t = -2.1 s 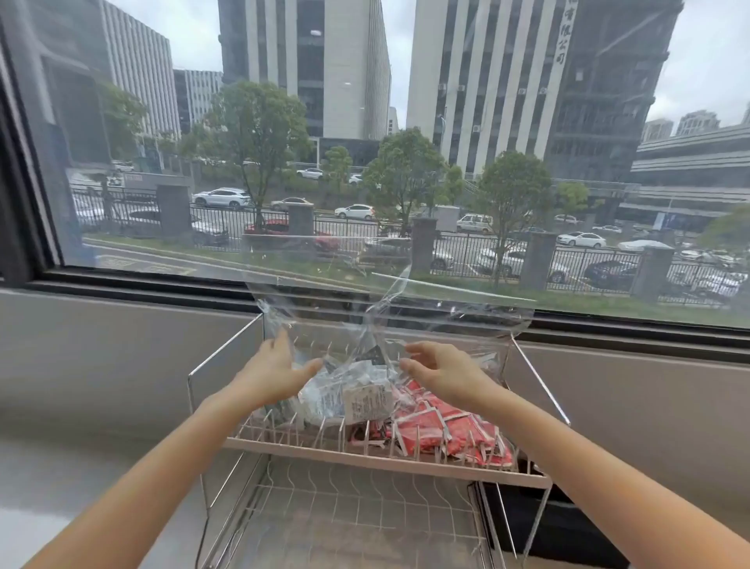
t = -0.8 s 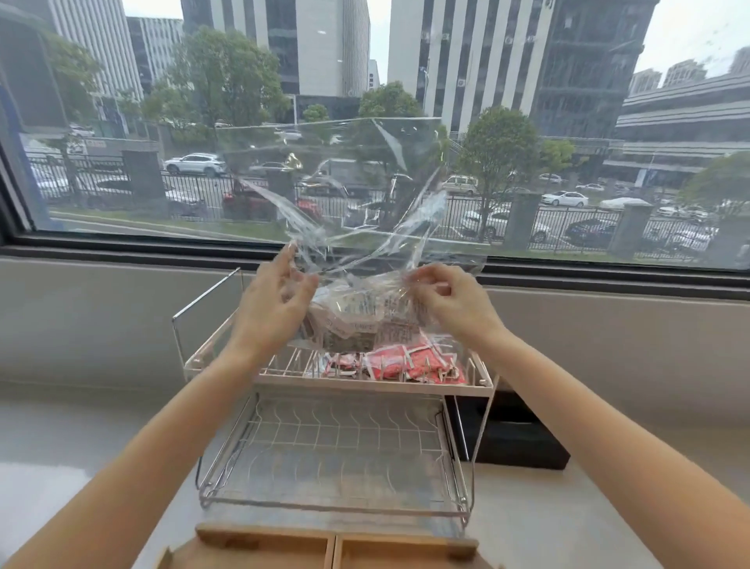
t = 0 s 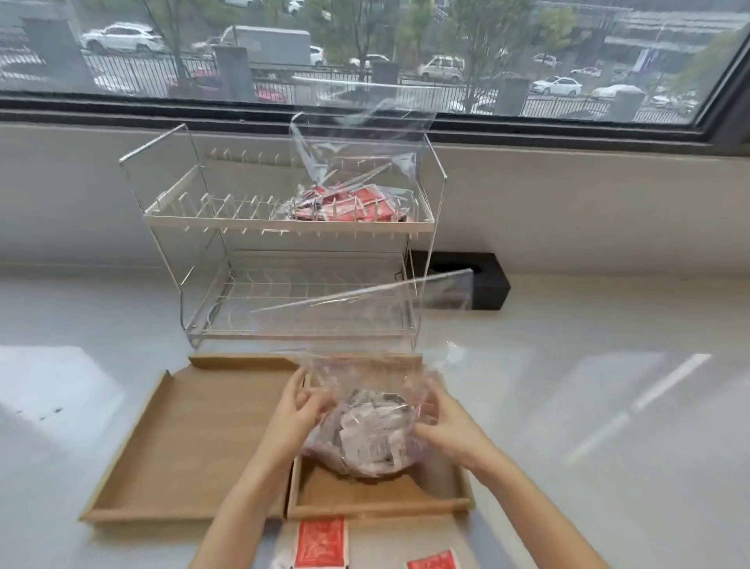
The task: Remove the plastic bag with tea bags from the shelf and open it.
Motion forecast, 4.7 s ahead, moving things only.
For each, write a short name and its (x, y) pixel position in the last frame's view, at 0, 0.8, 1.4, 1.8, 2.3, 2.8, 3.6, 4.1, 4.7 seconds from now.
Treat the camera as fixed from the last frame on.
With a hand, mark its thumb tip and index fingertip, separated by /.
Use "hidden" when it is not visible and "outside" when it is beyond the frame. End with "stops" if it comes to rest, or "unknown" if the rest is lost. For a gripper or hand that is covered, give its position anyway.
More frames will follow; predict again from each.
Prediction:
clear plastic zip bag: (369, 381) (384, 381) (392, 377) (382, 397) (385, 400) (386, 385) (400, 384) (406, 382) (393, 360)
bunch of gray and white tea bags: (369, 434) (381, 432) (382, 434) (378, 443) (379, 445) (381, 446) (387, 442) (395, 443) (391, 436)
left hand: (333, 386)/(315, 357) (314, 336)/(317, 336) (322, 326)/(344, 331) (334, 329)/(326, 331) (338, 337)/(334, 335) (332, 332)/(324, 336) (329, 317)/(322, 324) (326, 316)/(321, 324) (313, 297)/(318, 307)
right hand: (405, 425)/(403, 377) (480, 319)/(476, 315) (430, 220)/(401, 221) (328, 320)/(324, 341) (334, 331)/(331, 332) (365, 260)/(353, 272) (477, 303)/(470, 317) (518, 292)/(515, 301) (480, 371)/(500, 323)

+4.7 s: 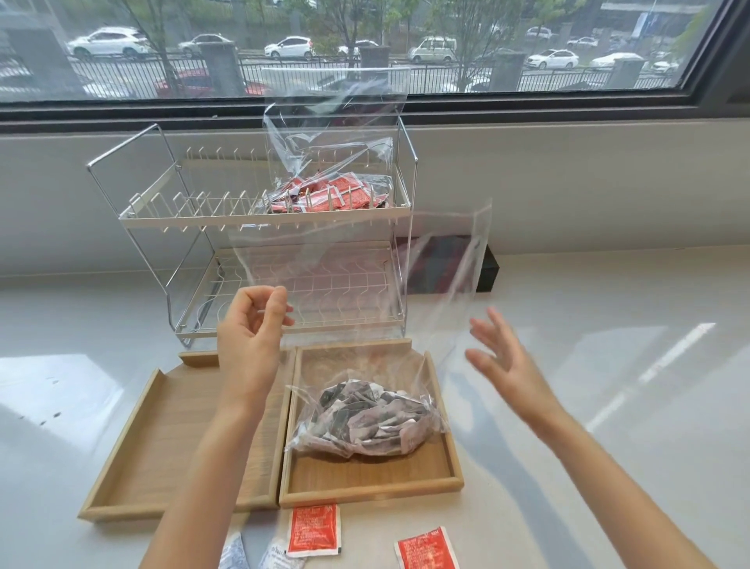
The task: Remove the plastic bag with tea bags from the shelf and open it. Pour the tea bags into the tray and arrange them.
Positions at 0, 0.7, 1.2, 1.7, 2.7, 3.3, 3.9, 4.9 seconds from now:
clear plastic zip bag: (366, 346) (371, 354) (375, 354) (376, 389) (351, 417) (348, 348) (338, 279) (348, 398)
bunch of gray and white tea bags: (366, 420) (371, 422) (369, 422) (379, 447) (355, 441) (352, 393) (352, 420) (361, 422)
left hand: (282, 288)/(286, 298) (322, 420)/(314, 387) (315, 431)/(319, 411) (307, 451)/(314, 428) (269, 454)/(275, 434) (251, 324)/(260, 332) (211, 193)/(217, 196) (276, 499)/(286, 471)
right hand: (453, 352)/(479, 303) (406, 442)/(414, 384) (405, 453)/(412, 401) (417, 444)/(428, 401) (432, 413)/(434, 397) (447, 277)/(441, 278) (453, 156)/(446, 158) (439, 457)/(446, 428)

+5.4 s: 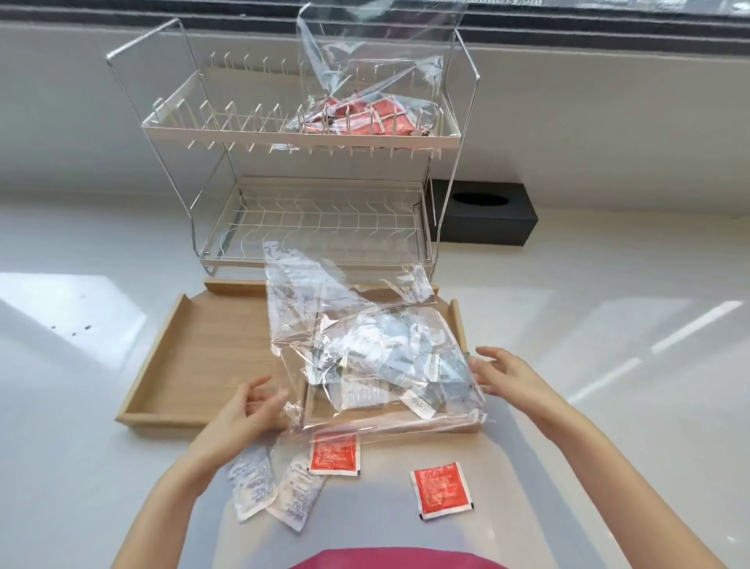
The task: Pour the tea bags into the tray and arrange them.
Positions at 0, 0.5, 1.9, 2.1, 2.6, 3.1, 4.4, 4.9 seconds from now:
clear plastic zip bag: (373, 352) (374, 353) (388, 318) (411, 316) (527, 302) (523, 284) (507, 282) (504, 279)
left hand: (299, 393)/(280, 374) (278, 343)/(283, 343) (276, 279)/(281, 276) (298, 258)/(301, 250) (445, 266)/(439, 241) (495, 271)/(466, 232) (494, 277)/(474, 250) (514, 261)/(499, 225)
right hand: (466, 357)/(469, 348) (447, 317)/(451, 305) (499, 271)/(504, 268) (533, 258)/(559, 246) (608, 256)/(598, 240) (580, 258)/(578, 243) (530, 274)/(528, 254) (536, 255)/(544, 224)

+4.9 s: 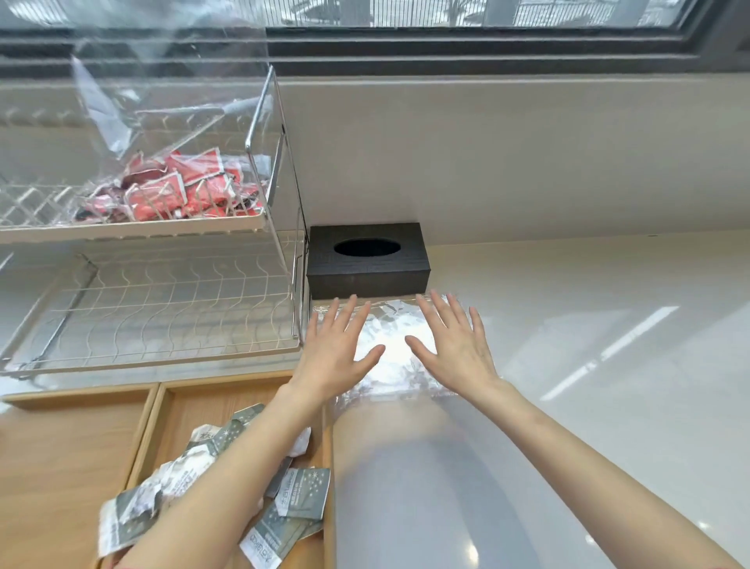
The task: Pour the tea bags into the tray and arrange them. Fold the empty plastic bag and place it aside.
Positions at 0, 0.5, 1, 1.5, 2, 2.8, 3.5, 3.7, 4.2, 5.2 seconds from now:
clear plastic zip bag: (173, 131) (173, 131) (173, 131) (170, 123) (192, 132) outside outside outside outside outside
bunch of red tea bags: (170, 191) (170, 191) (170, 191) (164, 192) (192, 197) outside outside outside outside outside
left hand: (382, 340)/(367, 293) (285, 338)/(262, 259) (34, 233)/(2, 142) (92, 120)/(77, 108) (116, 126)/(114, 134) outside outside outside outside outside
right hand: (408, 330)/(420, 288) (322, 324)/(335, 253) (98, 240)/(106, 140) (173, 130)/(235, 98) (203, 151)/(237, 137) outside (43, 498)/(52, 503) (61, 436)/(110, 399) outside outside

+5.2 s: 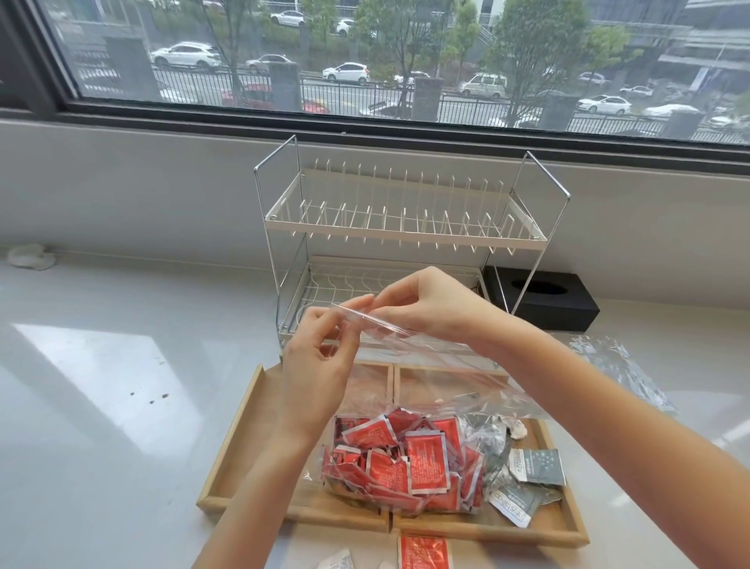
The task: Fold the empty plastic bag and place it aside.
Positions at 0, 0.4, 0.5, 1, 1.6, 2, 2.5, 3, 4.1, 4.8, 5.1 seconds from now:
clear plastic zip bag: (410, 405) (408, 412) (408, 413) (406, 393) (413, 391) (416, 392) (418, 377) (407, 390) (363, 360) (323, 421) (324, 418)
bunch of red tea bags: (401, 461) (399, 465) (400, 463) (399, 464) (401, 465) (404, 466) (402, 467) (399, 462) (364, 449) (330, 477) (330, 449)
left hand: (361, 314)/(377, 305) (359, 319)/(370, 289) (351, 322)/(360, 288) (330, 316)/(345, 319) (309, 310)/(325, 314) (317, 310)/(334, 315) (308, 312)/(324, 318) (335, 366)/(324, 338) (320, 434)/(300, 415) (260, 530)/(259, 451) (250, 480)/(262, 443)
right hand: (360, 314)/(359, 325) (357, 318)/(356, 325) (367, 310)/(363, 318) (397, 298)/(388, 322) (470, 310)/(476, 346) (507, 276)/(499, 300) (554, 219)/(533, 244) (504, 402)/(469, 384) (422, 436)/(435, 413) (404, 505)/(395, 459) (412, 458)/(402, 443)

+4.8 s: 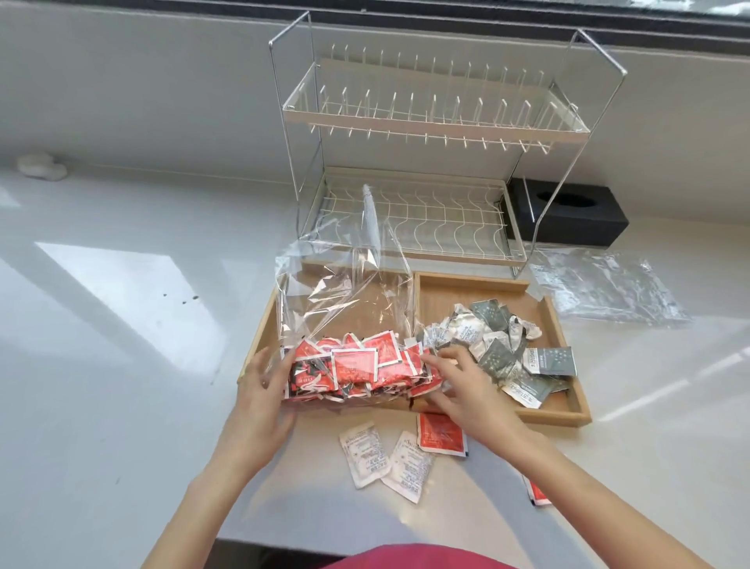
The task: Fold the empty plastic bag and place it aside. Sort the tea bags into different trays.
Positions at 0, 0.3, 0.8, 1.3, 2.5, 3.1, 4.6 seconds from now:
clear plastic zip bag: (349, 314) (352, 307) (346, 257) (334, 189) (398, 303) (398, 321) (565, 257)
bunch of red tea bags: (355, 367) (355, 341) (343, 297) (348, 313) (351, 323) stops
left hand: (295, 403)/(291, 338) (286, 356)/(294, 328) (255, 231)/(251, 223) (208, 91)/(201, 79) (313, 360)/(331, 349) (308, 277)/(318, 271) (467, 235)/(472, 235)
right hand: (425, 387)/(416, 350) (436, 342)/(425, 332) (446, 195)/(443, 198) (455, 69)/(449, 77) (509, 338)/(496, 347) (492, 274)/(485, 267) (686, 217)/(680, 221)

